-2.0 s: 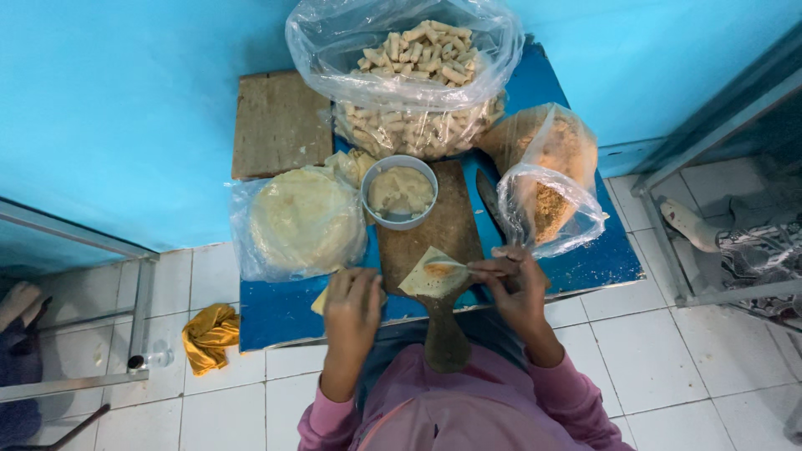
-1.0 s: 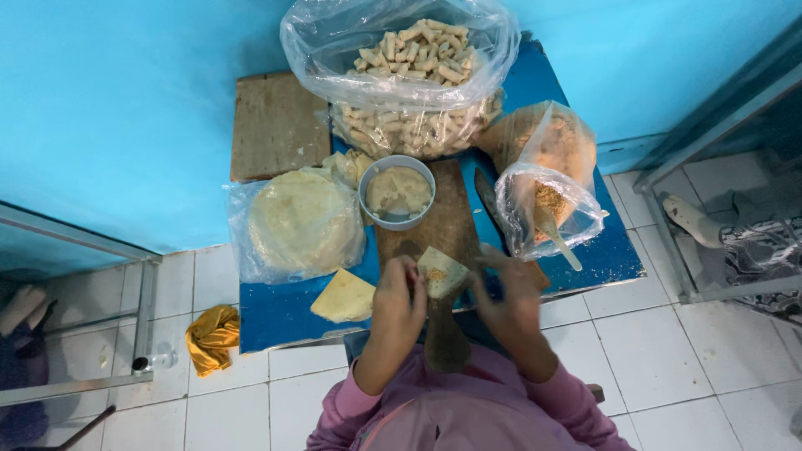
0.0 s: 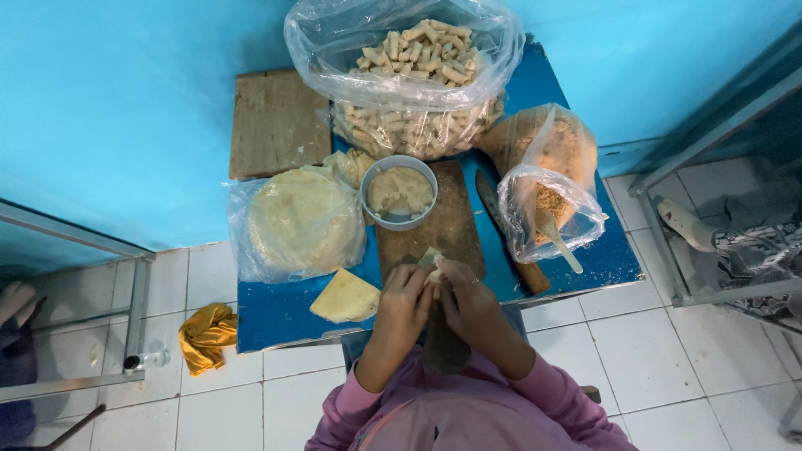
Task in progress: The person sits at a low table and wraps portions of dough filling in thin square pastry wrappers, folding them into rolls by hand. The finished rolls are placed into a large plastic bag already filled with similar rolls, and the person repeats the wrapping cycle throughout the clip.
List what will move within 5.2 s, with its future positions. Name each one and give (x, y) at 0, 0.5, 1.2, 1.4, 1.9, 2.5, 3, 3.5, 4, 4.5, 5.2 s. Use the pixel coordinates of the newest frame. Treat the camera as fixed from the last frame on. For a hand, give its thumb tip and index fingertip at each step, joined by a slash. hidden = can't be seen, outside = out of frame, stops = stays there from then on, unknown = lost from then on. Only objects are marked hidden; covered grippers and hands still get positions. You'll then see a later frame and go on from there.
thin pastry wrapper: (432, 267) (432, 265) (431, 265) (431, 262) (428, 258) (422, 250) (459, 277) hidden hidden hidden hidden
thin pastry wrapper: hidden hidden hidden hidden hidden hidden hidden hidden (360, 296) (391, 289) (436, 276)
left hand: (430, 287)/(430, 270) (435, 289)/(431, 281) (429, 289)/(428, 276) (422, 288)/(427, 275) (421, 272)/(427, 262) (407, 260)/(408, 249) (345, 279)/(342, 264) (343, 281)/(339, 273) (343, 289)/(343, 285) (386, 275)/(388, 269) (427, 281)/(416, 249)
right hand: (444, 287)/(444, 261) (446, 283)/(442, 250) (445, 284)/(437, 261) (441, 278)/(432, 253) (442, 276)/(428, 246) (443, 267)/(429, 230) (464, 286)/(433, 253) (420, 230)/(413, 210) (414, 232)/(414, 218) (420, 232)/(411, 205) (429, 241)/(421, 213)

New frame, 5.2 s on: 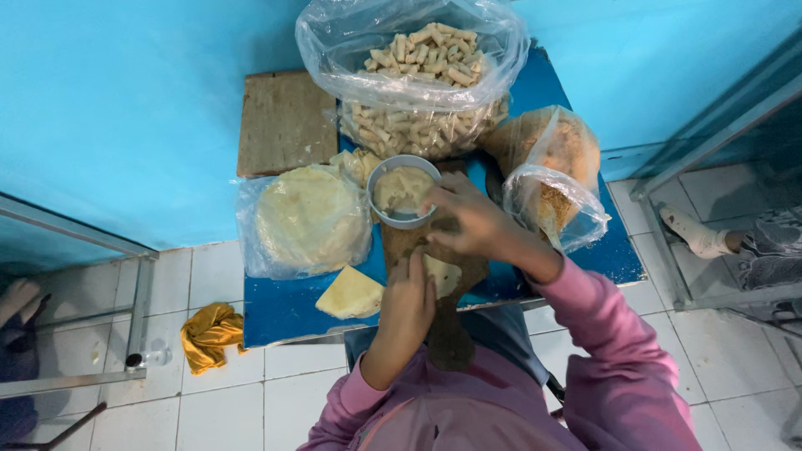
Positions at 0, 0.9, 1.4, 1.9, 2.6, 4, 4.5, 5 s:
pale plastic spoon: (550, 232) (550, 232) (550, 232) (550, 232) (549, 235) (580, 244) (474, 268) (560, 253)
left hand: (430, 279)/(420, 248) (451, 280)/(445, 236) (428, 279)/(410, 233) (426, 278)/(410, 235) (424, 275)/(413, 242) (423, 284)/(411, 247) (426, 280)/(415, 247) (439, 279)/(434, 261)
right hand: (433, 240)/(426, 212) (502, 267)/(494, 237) (453, 277)/(442, 256) (456, 270)/(448, 254) (549, 255)/(565, 231) (614, 250)/(643, 239) (498, 274)/(515, 253) (595, 277)/(621, 279)

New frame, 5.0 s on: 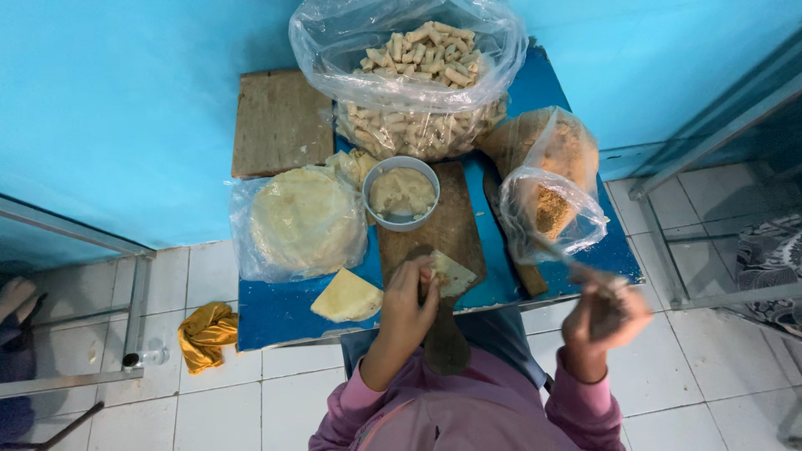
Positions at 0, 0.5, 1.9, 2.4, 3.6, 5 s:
thin pastry wrapper: (450, 274) (447, 274) (437, 266) (438, 267) (436, 265) (431, 260)
left hand: (436, 281)/(430, 263) (434, 287)/(438, 279) (435, 291)/(435, 281) (434, 292)/(438, 276) (431, 286)/(432, 280) (426, 266)/(429, 253)
right hand: (593, 280)/(619, 283) (469, 281)/(486, 248) (450, 296)/(456, 258) (450, 295)/(454, 270) (452, 281)/(445, 260) (451, 275)/(439, 243)

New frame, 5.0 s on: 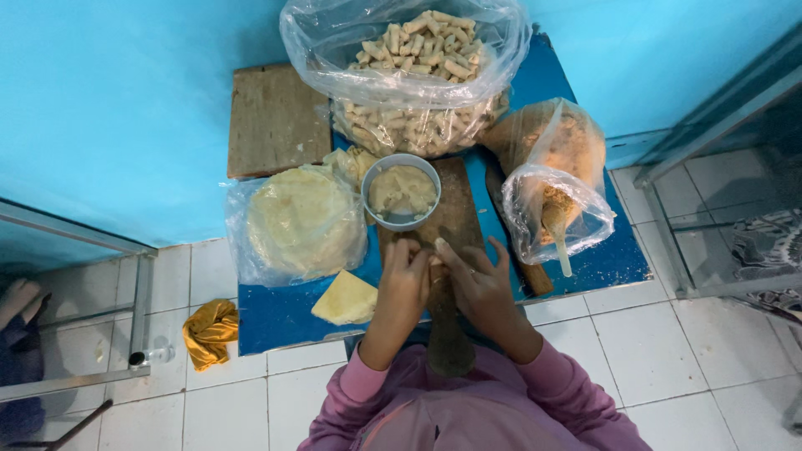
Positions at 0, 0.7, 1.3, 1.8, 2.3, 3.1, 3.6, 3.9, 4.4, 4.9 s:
thin pastry wrapper: (434, 259) (450, 283) hidden hidden hidden hidden hidden hidden hidden hidden
thin pastry wrapper: hidden hidden (363, 302) (353, 298) (392, 302) (443, 268) stops
left hand: (428, 265)/(431, 253) (347, 279)/(343, 262) (352, 287)/(346, 284) (343, 288)/(336, 281) (401, 298)/(399, 264) (431, 273)/(424, 232) (429, 277)/(425, 234) (427, 270)/(420, 232) (419, 274)/(413, 234) (419, 273)/(413, 232)
right hand: (454, 273)/(441, 242) (460, 290)/(435, 243) (417, 246)/(409, 216) (415, 173)/(388, 162) (435, 197)/(393, 155) (429, 172)/(401, 163) (425, 178)/(390, 152) (429, 146)/(398, 123) (440, 217)/(433, 212) (438, 221)/(430, 208)

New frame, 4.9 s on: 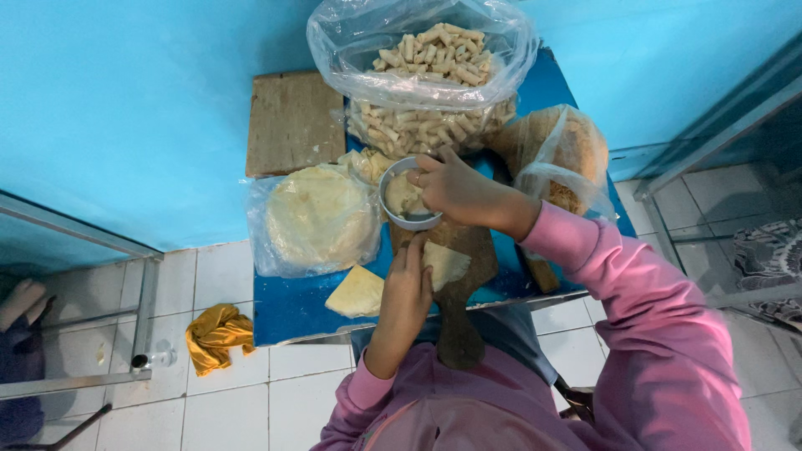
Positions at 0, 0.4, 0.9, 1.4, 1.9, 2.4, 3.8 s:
pale plastic spoon: (560, 234) (560, 234) (560, 234) (560, 234) (560, 234) (557, 227) (594, 235)
left hand: (428, 269)/(422, 230) (441, 258)/(442, 231) (440, 269)/(422, 224) (433, 272)/(419, 230) (428, 269)/(419, 230) (427, 272)/(416, 236) (424, 275)/(411, 239)
right hand: (446, 221)/(439, 208) (448, 224)/(435, 187) (478, 267)/(467, 244) (453, 271)/(447, 249) (451, 267)/(447, 235) (552, 243)/(571, 230) (632, 237)/(653, 237)

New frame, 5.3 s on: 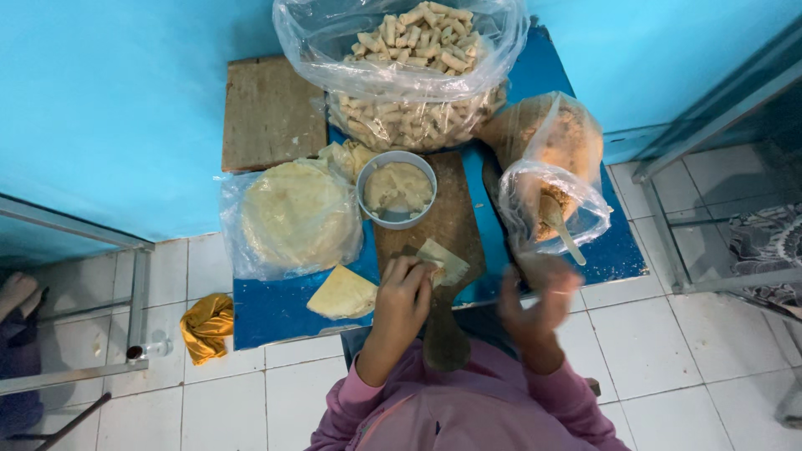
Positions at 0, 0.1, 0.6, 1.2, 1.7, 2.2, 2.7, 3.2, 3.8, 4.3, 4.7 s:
thin pastry wrapper: (442, 263) (443, 263) (437, 260) (432, 255) (432, 254) (433, 254) (432, 253) (430, 252) (428, 253) (429, 247) (427, 239)
left hand: (427, 277)/(432, 267) (427, 278)/(432, 267) (429, 280)/(432, 267) (431, 281)/(431, 268) (431, 287)/(434, 270) (425, 271)/(426, 266) (427, 279)/(430, 264) (419, 270)/(427, 256) (425, 262)/(428, 254) (419, 265)/(425, 237) (412, 262)/(412, 236)
right hand: (514, 263)/(541, 258) (465, 273)/(477, 251) (452, 269)/(472, 232) (451, 293)/(445, 264) (446, 289)/(445, 253) (445, 272)/(444, 239) (443, 276)/(431, 254) (444, 261)/(434, 233) (448, 261)/(428, 230) (436, 252)/(427, 223) (437, 247)/(433, 226)

